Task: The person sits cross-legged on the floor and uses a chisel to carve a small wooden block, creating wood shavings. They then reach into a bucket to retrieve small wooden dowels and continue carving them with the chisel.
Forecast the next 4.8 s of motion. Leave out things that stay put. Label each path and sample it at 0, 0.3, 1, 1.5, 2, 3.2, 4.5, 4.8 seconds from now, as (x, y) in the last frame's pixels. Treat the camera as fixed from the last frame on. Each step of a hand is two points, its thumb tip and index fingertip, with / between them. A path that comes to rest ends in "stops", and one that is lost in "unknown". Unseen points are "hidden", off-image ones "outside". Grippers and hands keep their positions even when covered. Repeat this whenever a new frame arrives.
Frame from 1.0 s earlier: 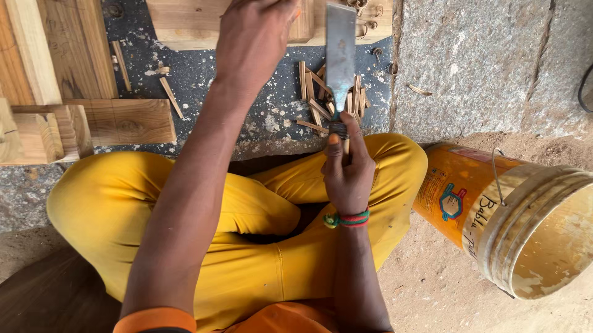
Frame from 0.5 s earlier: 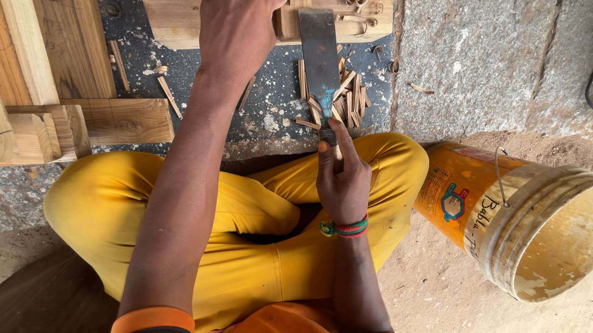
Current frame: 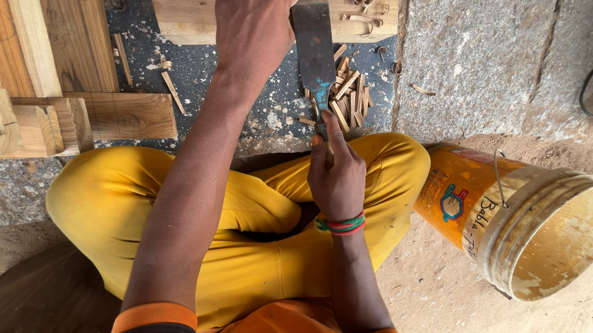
wide steel chisel: (320, 95) (314, 73) (316, 63) (342, 98) (332, 98) (308, 88) (343, 101) (351, 110)
left hand: (284, 6)/outside (296, 27)/(302, 11) (270, 3)/(277, 11) (272, 7)/outside (276, 12)/outside (275, 7)/outside (272, 3)/outside outside
right hand: (318, 138)/(328, 111) (309, 114)/(319, 83) (310, 103)/(316, 77) (336, 137)/(344, 117) (329, 139)/(338, 118) (306, 130)/(315, 100) (336, 139)/(340, 119) (345, 150)/(349, 128)

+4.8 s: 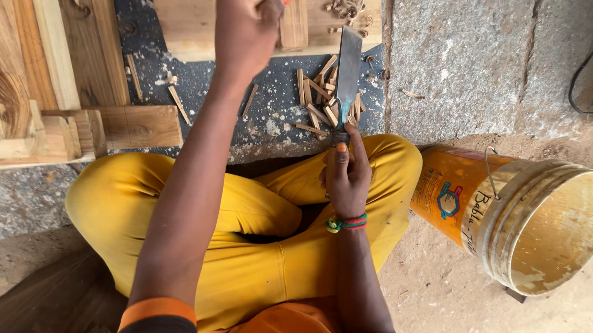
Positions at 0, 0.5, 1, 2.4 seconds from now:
wide steel chisel: (344, 109) (404, 113) (418, 125) (419, 119)
small wooden dowel: (249, 101) (249, 101) (249, 101) (323, 37)
left hand: outside (281, 32)/(275, 22) (233, 102)/(224, 89) (320, 56)/(329, 20)
right hand: (340, 146)/(343, 127) (397, 159)/(402, 134) (409, 159)/(418, 134) (403, 161)/(416, 137)

